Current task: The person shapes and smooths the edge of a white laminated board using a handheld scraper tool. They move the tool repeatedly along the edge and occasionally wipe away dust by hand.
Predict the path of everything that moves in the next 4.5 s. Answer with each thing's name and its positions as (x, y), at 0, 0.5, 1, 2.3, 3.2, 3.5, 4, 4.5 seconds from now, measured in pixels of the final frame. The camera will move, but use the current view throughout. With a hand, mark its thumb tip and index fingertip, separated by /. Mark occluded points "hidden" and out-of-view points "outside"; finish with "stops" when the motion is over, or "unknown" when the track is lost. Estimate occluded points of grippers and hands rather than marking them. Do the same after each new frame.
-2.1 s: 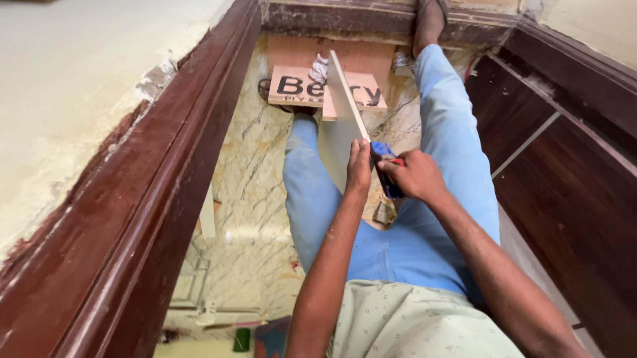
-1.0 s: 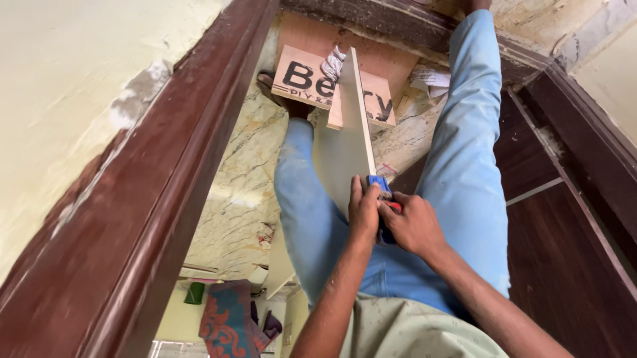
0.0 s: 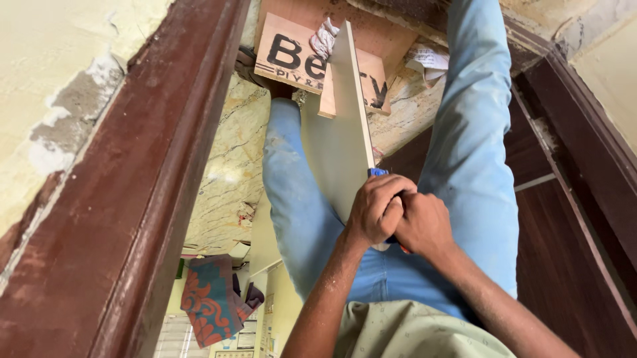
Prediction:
blue and red hand plane: (388, 207) (389, 197) (404, 202) (384, 195) (374, 143) (385, 206) (382, 198) (385, 195)
left hand: (396, 202)/(409, 193) (404, 187)/(412, 183) (374, 168)/(348, 140) (419, 186)/(414, 191) (398, 135)/(389, 134) (402, 196)/(400, 201) (399, 187)/(399, 191) (396, 162)/(394, 169)
right hand: (391, 207)/(401, 212) (391, 205)/(397, 205) (418, 182)/(393, 175) (394, 212)/(399, 216) (373, 141)/(383, 147) (389, 214)/(398, 221) (387, 213)/(400, 216) (388, 207)/(399, 207)

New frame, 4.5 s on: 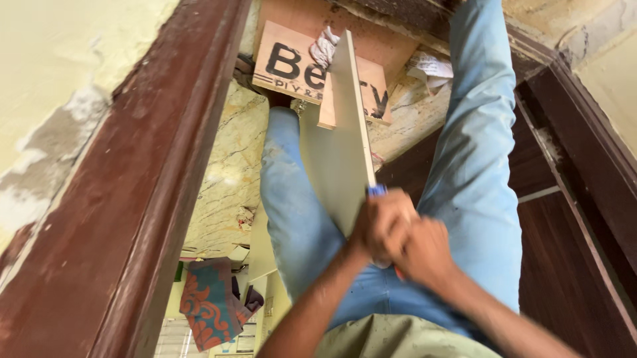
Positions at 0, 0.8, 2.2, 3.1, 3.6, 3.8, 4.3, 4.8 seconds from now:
blue and red hand plane: (386, 225) (376, 185) (369, 192) (366, 177) (378, 223) (377, 222) (381, 215) (383, 206)
left hand: (399, 195)/(396, 201) (389, 180)/(388, 179) (389, 183)/(389, 187) (378, 155)/(383, 159) (369, 200)/(358, 184) (366, 197)/(351, 181) (368, 194)/(352, 177) (373, 175)/(354, 165)
right hand: (388, 236)/(399, 235) (376, 197)/(390, 196) (374, 204)/(387, 205) (371, 184)/(385, 182) (375, 226)/(390, 224) (378, 226)/(393, 205) (381, 217)/(391, 197) (381, 204)/(389, 193)

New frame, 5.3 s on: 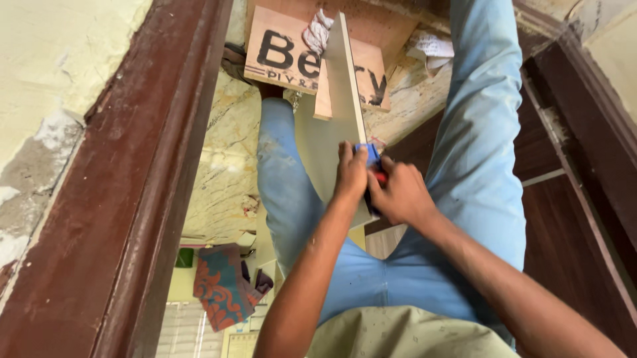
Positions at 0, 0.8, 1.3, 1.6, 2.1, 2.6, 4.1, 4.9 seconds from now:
blue and red hand plane: (373, 178) (376, 184) (371, 144) (389, 234) (385, 221) (381, 185) (380, 165) (371, 155)
left hand: (361, 147)/(348, 139) (363, 156)/(355, 147) (361, 125)/(356, 118) (372, 206)/(358, 188) (369, 193)/(356, 176) (367, 157)/(354, 142) (363, 138)/(357, 127) (354, 131)/(358, 128)
right hand: (367, 173)/(379, 170) (369, 182)/(382, 183) (361, 145)/(369, 147) (383, 232)/(387, 220) (377, 223)/(386, 208) (372, 183)/(377, 178) (370, 163)/(383, 169) (362, 153)/(377, 158)

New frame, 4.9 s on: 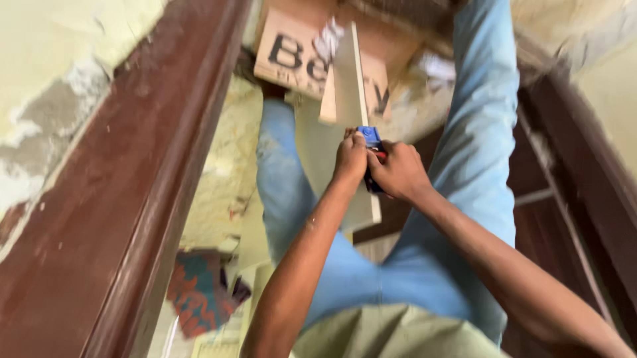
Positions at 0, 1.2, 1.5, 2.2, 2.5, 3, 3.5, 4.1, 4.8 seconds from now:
blue and red hand plane: (373, 157) (370, 144) (384, 236) (377, 195) (373, 170) (384, 208) (368, 186) (376, 195) (373, 169)
left hand: (357, 133)/(361, 130) (360, 117)/(365, 118) (367, 201)/(354, 183) (360, 167)/(352, 156) (358, 142)/(357, 141) (375, 171)/(354, 161) (357, 152)/(353, 152) (368, 158)/(353, 146) (363, 139)/(358, 138)
right hand: (366, 152)/(381, 160) (365, 142)/(378, 149) (381, 229)/(386, 220) (371, 193)/(382, 194) (368, 165)/(379, 174) (376, 208)/(393, 209) (359, 182)/(377, 178) (369, 191)/(380, 188) (366, 170)/(383, 173)

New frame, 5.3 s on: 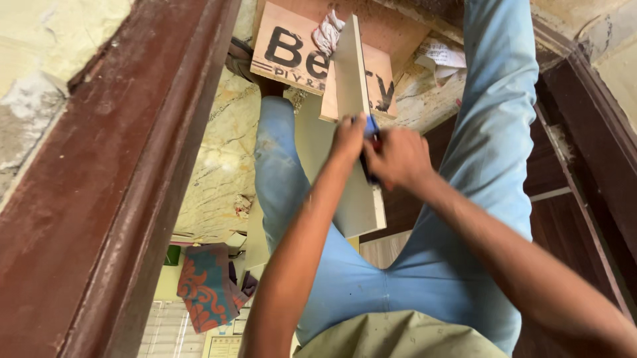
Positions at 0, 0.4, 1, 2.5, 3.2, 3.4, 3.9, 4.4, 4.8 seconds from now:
blue and red hand plane: (372, 146) (386, 205) (385, 216) (376, 159) (376, 159) (378, 164) (373, 132) (387, 201) (406, 179)
left hand: (363, 111)/(361, 115) (369, 166)/(357, 154) (371, 182)/(355, 169) (365, 126)/(353, 119) (366, 122)/(358, 117) (367, 129)/(364, 132) (363, 98)/(363, 106) (377, 162)/(352, 149) (365, 168)/(357, 152)
right hand: (365, 144)/(383, 151) (378, 201)/(393, 192) (378, 216)/(390, 208) (368, 157)/(383, 165) (369, 156)/(385, 162) (369, 160)/(387, 170) (367, 129)/(379, 141) (380, 195)/(391, 194) (403, 165)/(411, 193)

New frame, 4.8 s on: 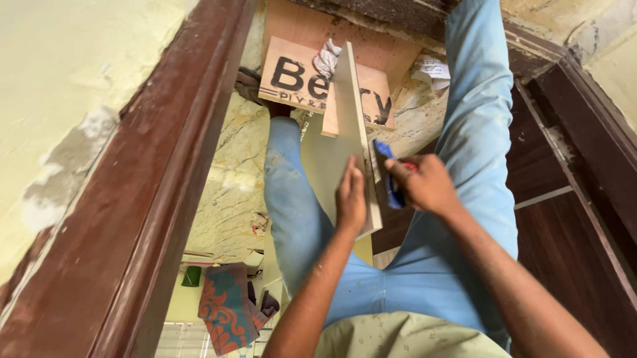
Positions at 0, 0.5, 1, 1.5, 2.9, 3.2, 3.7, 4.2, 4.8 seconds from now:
blue and red hand plane: (391, 174) (555, 157) (627, 275) outside outside outside (537, 315) (438, 239) (413, 225)
left hand: (356, 168)/(349, 154) (373, 222)/(354, 192) (380, 254)/(366, 228) (398, 244)/(382, 224) (394, 224)/(377, 204) (390, 222)/(373, 201) (384, 209)/(367, 188) (379, 211)/(378, 189) (397, 175)/(366, 163)
right hand: (387, 161)/(398, 187) (575, 139)/(551, 149) outside/(621, 264) outside outside outside (558, 319)/(537, 297) (442, 234)/(436, 226) (411, 224)/(412, 209)

